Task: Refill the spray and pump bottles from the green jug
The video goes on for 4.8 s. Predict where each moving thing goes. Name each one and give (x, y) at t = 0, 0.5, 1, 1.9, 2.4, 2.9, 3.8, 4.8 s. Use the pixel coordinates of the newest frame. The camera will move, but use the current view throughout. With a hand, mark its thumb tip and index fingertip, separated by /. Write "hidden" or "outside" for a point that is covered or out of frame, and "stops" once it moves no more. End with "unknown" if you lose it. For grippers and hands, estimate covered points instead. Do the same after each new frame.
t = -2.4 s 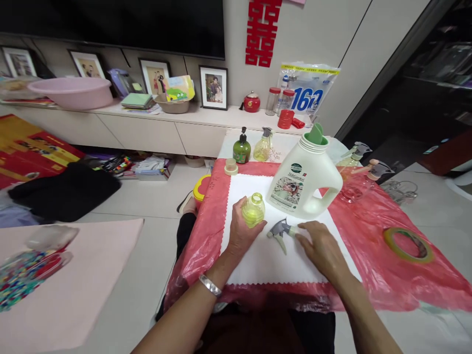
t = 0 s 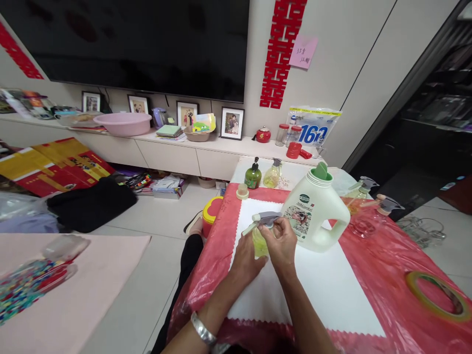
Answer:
yellow translucent spray bottle: (260, 243) (258, 236) (265, 244) (265, 245) (263, 246) (265, 244) (260, 243) (393, 258)
grey and green trigger spray head: (267, 218) (268, 217) (269, 217) (270, 218) (271, 222) (273, 224) (268, 224) (439, 245)
left hand: (265, 253)/(261, 228) (272, 232)/(261, 223) (266, 225)/(261, 221) (264, 223)/(260, 223) (264, 227)/(260, 222) (265, 226)/(260, 223) (256, 231)/(247, 223) (253, 257)/(250, 246)
right hand: (261, 225)/(270, 225) (260, 224)/(271, 222) (270, 231)/(263, 220) (270, 228)/(264, 222) (261, 230)/(263, 220) unknown

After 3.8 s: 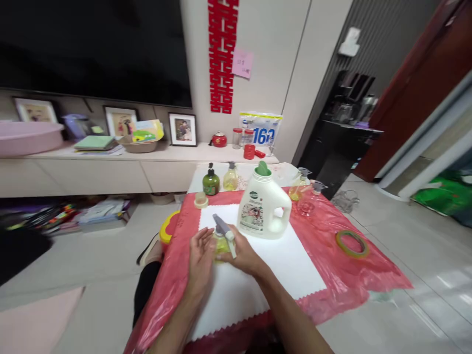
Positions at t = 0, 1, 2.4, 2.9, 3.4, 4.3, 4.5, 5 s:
yellow translucent spray bottle: (221, 248) (327, 227) (322, 223) stops
grey and green trigger spray head: (223, 227) (348, 209) (337, 204) stops
yellow translucent spray bottle: (231, 181) (231, 181) (231, 182) (228, 177) (210, 225) (236, 267) (229, 270) (229, 271)
grey and green trigger spray head: (232, 165) (232, 165) hidden hidden (205, 198) (232, 247) (225, 251) (227, 251)
left hand: (214, 237)/(206, 231) (216, 264)/(213, 254) (235, 170)/(237, 163) (227, 159)/(228, 159) (197, 199)/(203, 194) (243, 285)/(225, 250) (239, 284)/(222, 252) (237, 285)/(223, 253)
right hand: (214, 254)/(217, 223) (322, 218)/(342, 212) unknown

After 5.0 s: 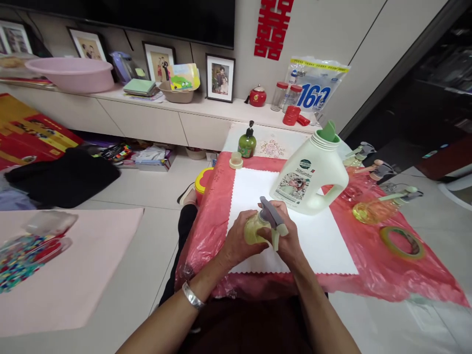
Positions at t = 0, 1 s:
grey and green trigger spray head: (271, 215) (285, 231)
left hand: (267, 244)/(256, 214) (263, 233)/(247, 207)
right hand: (259, 225)/(259, 209) (295, 230)/(291, 223)

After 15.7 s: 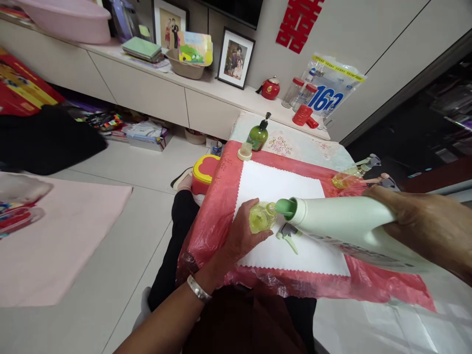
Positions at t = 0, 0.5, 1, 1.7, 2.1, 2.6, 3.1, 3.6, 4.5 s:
grey and green trigger spray head: (288, 232) (288, 232) (288, 232) (288, 232) (288, 231) (452, 219) (301, 201) (283, 201) (275, 204)
large pale green jug: hidden (393, 194) (334, 185) stops

